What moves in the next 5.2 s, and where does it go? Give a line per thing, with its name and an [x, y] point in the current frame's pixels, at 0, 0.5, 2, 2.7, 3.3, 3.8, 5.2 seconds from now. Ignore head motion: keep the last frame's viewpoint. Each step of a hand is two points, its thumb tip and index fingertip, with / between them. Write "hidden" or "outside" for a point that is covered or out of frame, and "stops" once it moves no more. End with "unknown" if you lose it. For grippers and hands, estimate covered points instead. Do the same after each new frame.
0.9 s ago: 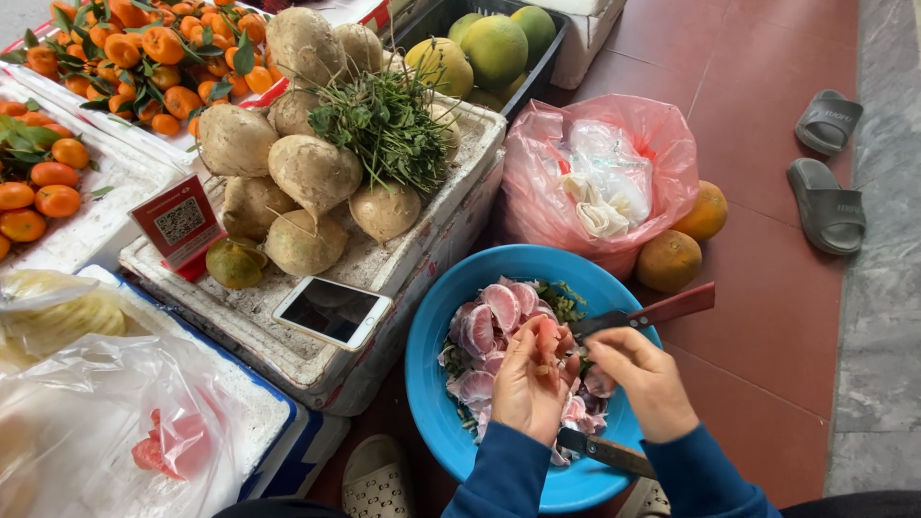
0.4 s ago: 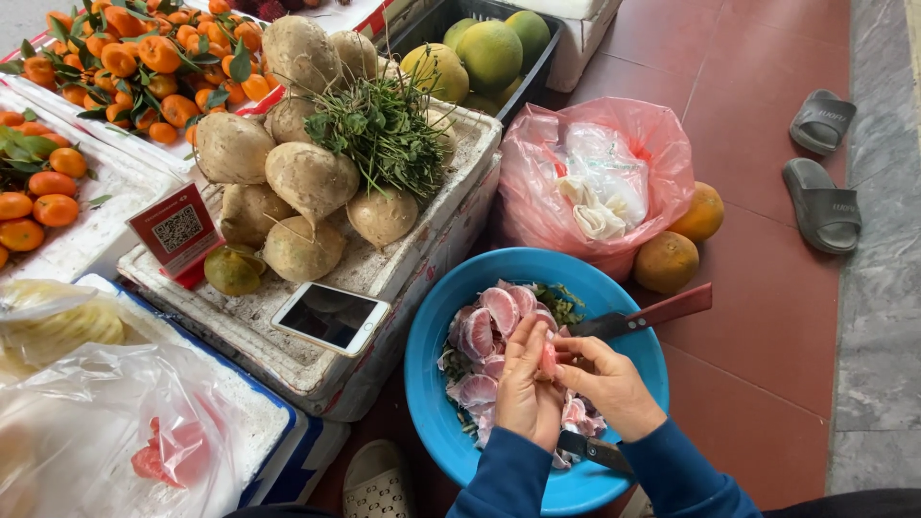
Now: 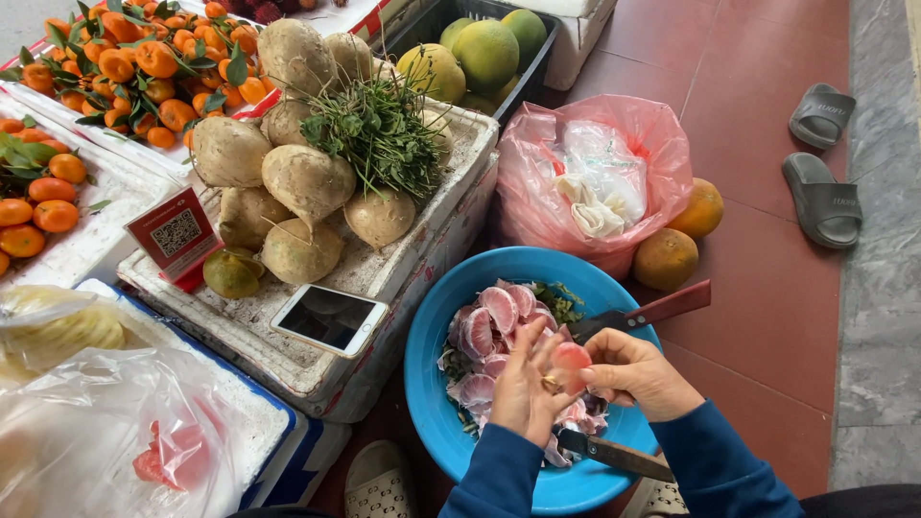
pink pomelo segment: [570, 361] [538, 377] [508, 364] [516, 360] [530, 361] [540, 378] [546, 363]
narrow dark-bladed knife: [614, 455] [614, 455] [626, 409] [544, 415] [545, 409] [566, 399] [543, 404]
left hand: [519, 327]/[545, 316] [517, 334]/[532, 332] [470, 322]/[503, 367] [476, 331]/[510, 348] [495, 333]/[526, 370] [514, 327]/[529, 355] [522, 328]/[543, 356]
right hand: [581, 374]/[583, 362] [581, 372]/[578, 358] [620, 441]/[622, 340] [553, 439]/[538, 375] [556, 440]/[544, 377] [581, 421]/[556, 378] [553, 447]/[547, 371]

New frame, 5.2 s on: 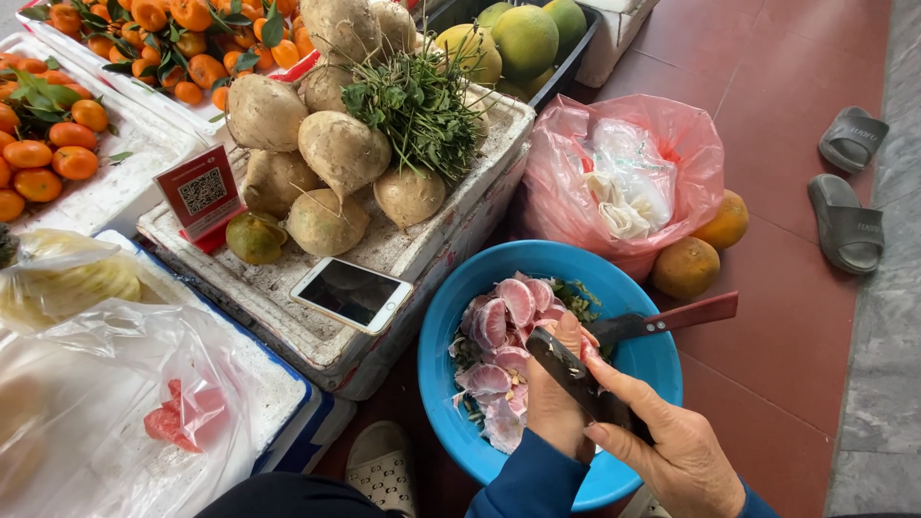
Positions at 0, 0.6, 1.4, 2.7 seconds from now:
narrow dark-bladed knife: [589, 390] [603, 412] [594, 393] [603, 401]
left hand: [565, 314]/[584, 344] [567, 310]/[587, 343] [579, 315]/[594, 346] [546, 314]/[575, 354]
right hand: [592, 433]/[590, 358] [622, 458]/[617, 364] [601, 439]/[596, 365] [620, 444]/[611, 365]

